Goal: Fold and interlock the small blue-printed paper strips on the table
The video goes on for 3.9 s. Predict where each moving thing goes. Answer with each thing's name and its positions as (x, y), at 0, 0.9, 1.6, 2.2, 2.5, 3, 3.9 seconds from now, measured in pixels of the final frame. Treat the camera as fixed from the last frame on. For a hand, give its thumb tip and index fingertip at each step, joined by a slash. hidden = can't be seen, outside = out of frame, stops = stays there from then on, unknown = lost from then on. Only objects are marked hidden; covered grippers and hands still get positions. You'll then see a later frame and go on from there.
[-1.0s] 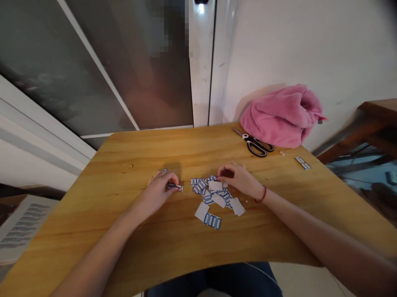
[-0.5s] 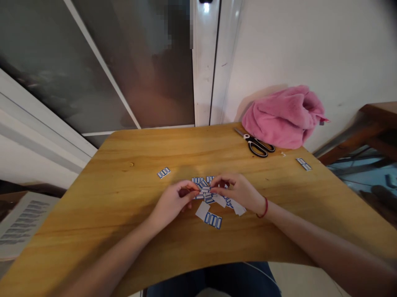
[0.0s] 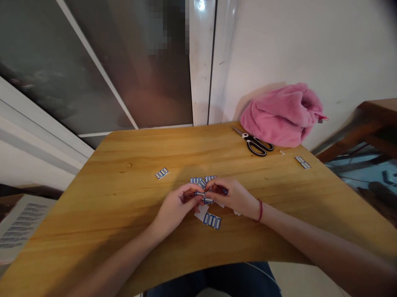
blue-printed paper strip bundle: (201, 194) (201, 191) (205, 195) (204, 192) (173, 184) (157, 186) (157, 186)
left hand: (202, 195)/(202, 191) (197, 190)/(199, 185) (205, 196)/(207, 192) (196, 189)/(201, 185) (168, 179)/(171, 176) (159, 172)/(158, 168) unknown
right hand: (207, 193)/(206, 191) (211, 191)/(215, 191) (207, 193)/(209, 192) (208, 188)/(209, 188) (213, 181)/(213, 181) (213, 179)/(212, 178) (204, 192)/(206, 189)

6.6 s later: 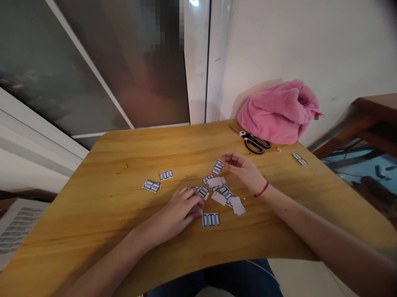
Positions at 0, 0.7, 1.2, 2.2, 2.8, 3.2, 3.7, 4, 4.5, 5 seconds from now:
blue-printed paper strip with white back: (196, 210) (192, 214) (189, 213) (186, 221) (181, 221) stops
small white-backed paper strip: (215, 181) (215, 181) (215, 181) (215, 181) (215, 181) (215, 182) (215, 183) (217, 174) (218, 170) (218, 167)
left hand: (198, 211)/(203, 212) (193, 212)/(194, 207) (193, 217)/(192, 210) (185, 222)/(188, 218) (182, 230)/(188, 218) (201, 201)/(202, 197) (190, 188)/(187, 194) (191, 189)/(189, 194) stops
right hand: (222, 164)/(221, 158) (221, 166)/(219, 164) (222, 164)/(220, 165) (219, 166)/(219, 167) (219, 166)/(219, 167) (207, 189)/(206, 190) (215, 187)/(216, 179) (216, 174)/(219, 175) (210, 185)/(211, 178) (213, 178)/(216, 177)

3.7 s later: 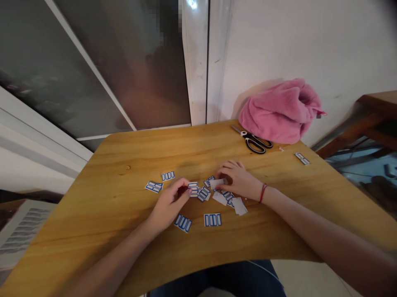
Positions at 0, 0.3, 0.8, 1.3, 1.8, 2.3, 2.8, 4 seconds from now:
blue-printed paper strip stack: (193, 190) (194, 191) (195, 190) (195, 190) (205, 193) (197, 189) (194, 188) (205, 194)
small white-backed paper strip: (216, 183) (218, 174) (218, 171) (219, 167) stops
left hand: (191, 188)/(188, 194) (193, 190)/(191, 195) (194, 190)/(192, 195) (194, 190)/(192, 195) (201, 194)/(199, 197) (196, 190)/(193, 195) (192, 188)/(189, 194) (206, 200)/(202, 200)
right hand: (216, 187)/(218, 179) (217, 174)/(220, 175) (211, 185)/(212, 178) (214, 178)/(218, 177) (207, 187)/(211, 187) (212, 179)/(216, 174) (214, 175)/(216, 175) (205, 195)/(210, 193)

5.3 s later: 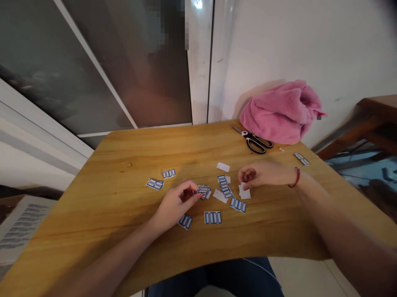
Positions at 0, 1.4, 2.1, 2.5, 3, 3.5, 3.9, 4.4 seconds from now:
blue-printed paper strip stack: (202, 191) (199, 188) (196, 181) (200, 187) (205, 187) (198, 185) (198, 184) (202, 192)
blue-printed paper strip with white back: (244, 191) (240, 182) (240, 182) (240, 182) (240, 182) (240, 182) hidden hidden
small blue-printed paper strip: (222, 181) (222, 181) (223, 168) (207, 186) hidden hidden hidden hidden
left hand: (201, 194)/(197, 195) (197, 189)/(194, 193) (196, 186)/(191, 188) (201, 191)/(195, 188) (206, 196)/(199, 189) (199, 189)/(193, 187) (199, 189)/(194, 188) (203, 197)/(200, 195)
right hand: (243, 191)/(244, 186) (233, 181)/(230, 175) (226, 169)/(228, 169) (209, 187)/(213, 183) (210, 186)/(209, 182) (224, 173)/(226, 170) (220, 182)/(223, 178) (219, 175)/(218, 176)

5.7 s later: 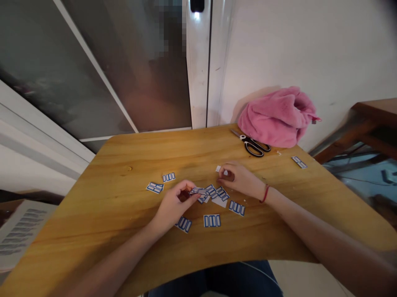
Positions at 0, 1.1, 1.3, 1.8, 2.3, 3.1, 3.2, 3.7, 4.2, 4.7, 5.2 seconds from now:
blue-printed paper strip stack: (198, 192) (197, 189) (197, 188) (205, 196) (204, 192) (204, 193) (204, 194) stops
left hand: (200, 194)/(196, 194) (200, 193)/(196, 193) (201, 192)/(196, 192) (208, 204)/(204, 199) (203, 198)/(200, 195) (204, 198)/(203, 195) (204, 199)/(204, 196) (199, 200)/(204, 197) (200, 202)/(203, 201) stops
right hand: (219, 180)/(223, 179) (214, 191)/(210, 190) (214, 188)/(207, 185) (210, 200)/(205, 185) (209, 195)/(207, 190) (208, 198)/(205, 192) (207, 196)/(205, 192) (208, 196)/(207, 196) (208, 201)/(205, 197) (207, 202)/(205, 198) (207, 196)/(205, 199)

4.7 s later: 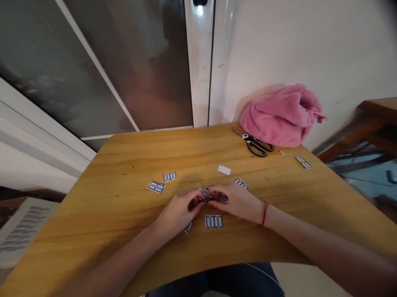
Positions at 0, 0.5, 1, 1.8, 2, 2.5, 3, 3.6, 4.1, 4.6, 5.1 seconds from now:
blue-printed paper strip stack: (205, 199) (206, 197) (206, 198) (312, 159) stops
left hand: (203, 203)/(206, 202) (203, 203)/(206, 202) (202, 203)/(206, 203) (199, 198)/(202, 193) (198, 196)/(201, 193) (191, 188)/(193, 184) (202, 199)/(204, 191) (198, 200)/(206, 192) (202, 204)/(210, 194) (196, 194)/(204, 189) (194, 192)/(202, 191)
right hand: (209, 203)/(207, 198) (209, 197)/(207, 199) (210, 203)/(208, 200) (315, 160)/(317, 161) (313, 161)/(316, 162) (324, 146)/(327, 144) (223, 197)/(220, 184) (225, 199)/(224, 185) (225, 192)/(229, 188) (216, 192)/(215, 186) (216, 200)/(217, 188)

